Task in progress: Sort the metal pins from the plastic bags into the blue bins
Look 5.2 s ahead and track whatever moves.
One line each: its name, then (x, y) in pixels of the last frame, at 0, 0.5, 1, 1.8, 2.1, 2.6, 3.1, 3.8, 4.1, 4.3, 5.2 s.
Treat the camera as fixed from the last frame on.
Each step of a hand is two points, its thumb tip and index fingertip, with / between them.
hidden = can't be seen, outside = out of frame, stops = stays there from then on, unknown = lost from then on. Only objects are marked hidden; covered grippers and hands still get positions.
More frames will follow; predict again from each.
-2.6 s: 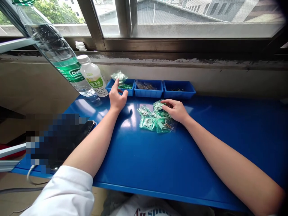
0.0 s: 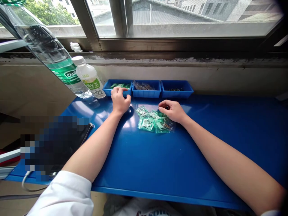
green plastic bag: hidden hidden hidden hidden hidden hidden hidden (168, 107) (165, 103) (162, 105) (125, 85)
left hand: (128, 96)/(128, 91) (143, 110)/(144, 106) (143, 111)/(146, 105) (138, 105)/(134, 100) (109, 125)/(97, 117) (111, 125)/(96, 119) (151, 103)/(146, 101) (143, 106)/(148, 106) (147, 105)/(148, 103) (150, 106)/(153, 103) (120, 87)/(122, 84)
right hand: (160, 108)/(158, 108) (158, 109)/(159, 111) (157, 107)/(163, 114) (158, 107)/(162, 112) (157, 107)/(161, 113) (157, 108)/(158, 112) (158, 107)/(160, 112) (168, 104)/(168, 104) (167, 99)/(167, 98) (164, 100)/(165, 101) (162, 99)/(161, 101)

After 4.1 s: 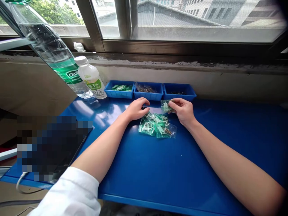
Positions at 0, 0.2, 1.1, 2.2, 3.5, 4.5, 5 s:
green plastic bag: (167, 107) (164, 108) (127, 87) (124, 87) hidden hidden hidden
green plastic bag: (145, 114) (145, 114) (145, 114) (145, 114) (149, 110) (150, 103) (149, 94)
left hand: (148, 108)/(150, 106) (151, 109)/(155, 106) (122, 89)/(124, 86) (134, 102)/(136, 103) (147, 112)/(147, 103) (147, 104)/(146, 101) (148, 101)/(150, 95)
right hand: (169, 102)/(169, 102) (166, 104)/(167, 104) (164, 102)/(163, 104) (154, 118)/(154, 115) (154, 115)/(153, 110) (153, 118)/(150, 111) (154, 115)/(155, 100)

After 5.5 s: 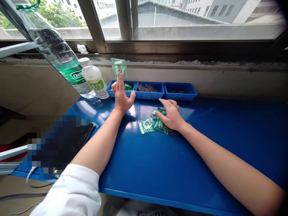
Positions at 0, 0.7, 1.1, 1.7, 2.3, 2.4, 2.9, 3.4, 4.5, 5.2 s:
green plastic bag: (119, 68) (128, 86) hidden hidden hidden hidden hidden hidden hidden hidden
green plastic bag: hidden hidden hidden (157, 111) (152, 106) (151, 105) (126, 72) (127, 85) stops
green plastic bag: hidden hidden hidden (166, 109) (157, 113) (157, 113) (156, 113) (156, 112) (156, 113) (159, 108)
left hand: (135, 92)/(122, 73) (134, 95)/(131, 86) (148, 107)/(151, 105) (158, 114)/(163, 109) (151, 102)/(152, 100) (149, 101)/(151, 99) (138, 91)/(128, 73) (128, 92)/(122, 79) (136, 97)/(138, 89) (154, 114)/(156, 113)
right hand: (156, 112)/(158, 99) (169, 107)/(165, 103) (159, 115)/(158, 110) (159, 112)/(162, 98) (160, 109)/(163, 97) (159, 110)/(160, 101) (158, 112)/(157, 109) (158, 112)/(157, 109) (159, 111)/(159, 108) (159, 112)/(158, 105)

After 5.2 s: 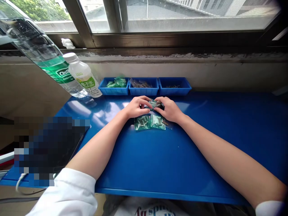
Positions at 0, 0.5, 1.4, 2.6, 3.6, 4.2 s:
green plastic bag: (154, 104) (133, 83) (122, 80) (121, 80) hidden hidden
green plastic bag: (158, 122) (158, 122) (158, 122) (157, 122) (157, 107) (156, 104)
left hand: (149, 110)/(152, 109) (134, 93)/(135, 88) (132, 95)/(127, 82) (131, 94)/(128, 84) (144, 107)/(145, 107) (153, 111)/(154, 110)
right hand: (155, 108)/(153, 101) (154, 107)/(154, 97) (154, 109)/(153, 104) (155, 127)/(151, 113) (157, 107)/(154, 98) (156, 107)/(154, 96)

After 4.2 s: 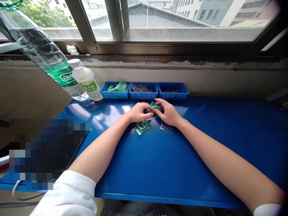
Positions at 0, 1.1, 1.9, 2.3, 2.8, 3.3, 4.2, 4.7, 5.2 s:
green plastic bag: (155, 108) (116, 81) (121, 83) (99, 73) (111, 84) (114, 87) hidden hidden hidden
green plastic bag: (142, 127) (142, 127) (142, 127) (142, 127) (142, 127) (142, 127) (141, 126) (146, 115) (147, 107)
left hand: (152, 114)/(154, 113) (122, 94)/(116, 84) (125, 93)/(121, 81) (114, 89)/(103, 76) (115, 91)/(110, 83) (117, 91)/(111, 82) (143, 120)/(145, 118) (147, 115)/(144, 111) (148, 107)/(142, 102)
right hand: (155, 110)/(154, 100) (153, 116)/(151, 104) (153, 117)/(150, 105) (154, 117)/(150, 105) (153, 117)/(150, 105) (153, 117)/(150, 105) (152, 116)/(150, 110) (152, 114)/(151, 110) (153, 115)/(151, 103)

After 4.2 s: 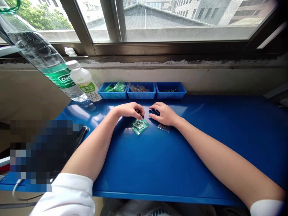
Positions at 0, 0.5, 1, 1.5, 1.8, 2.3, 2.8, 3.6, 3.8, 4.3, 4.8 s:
green plastic bag: (140, 125) (144, 115) (145, 107) (146, 105) (140, 95) (99, 78) (109, 87) (110, 87) (110, 87) hidden hidden
clear bag of metal pins: (163, 128) (163, 128) (163, 128) (163, 128) (163, 128) (163, 128) (163, 128) (163, 128) (163, 128) (163, 128) (161, 120)
left hand: (141, 119)/(143, 118) (145, 115)/(142, 110) (146, 107)/(140, 102) (144, 106)/(143, 97) (137, 96)/(136, 95) (99, 86)/(95, 80) (106, 88)/(98, 80) (114, 93)/(107, 83) (116, 92)/(110, 84) (144, 107)/(145, 106) (160, 122)/(160, 119)
right hand: (150, 115)/(149, 110) (151, 114)/(149, 110) (151, 115)/(149, 103) (153, 115)/(147, 104) (152, 115)/(148, 101) (151, 116)/(148, 105) (151, 117)/(147, 105) (151, 115)/(147, 105) (155, 111)/(149, 107) (156, 111)/(150, 108) (159, 103)/(155, 104)

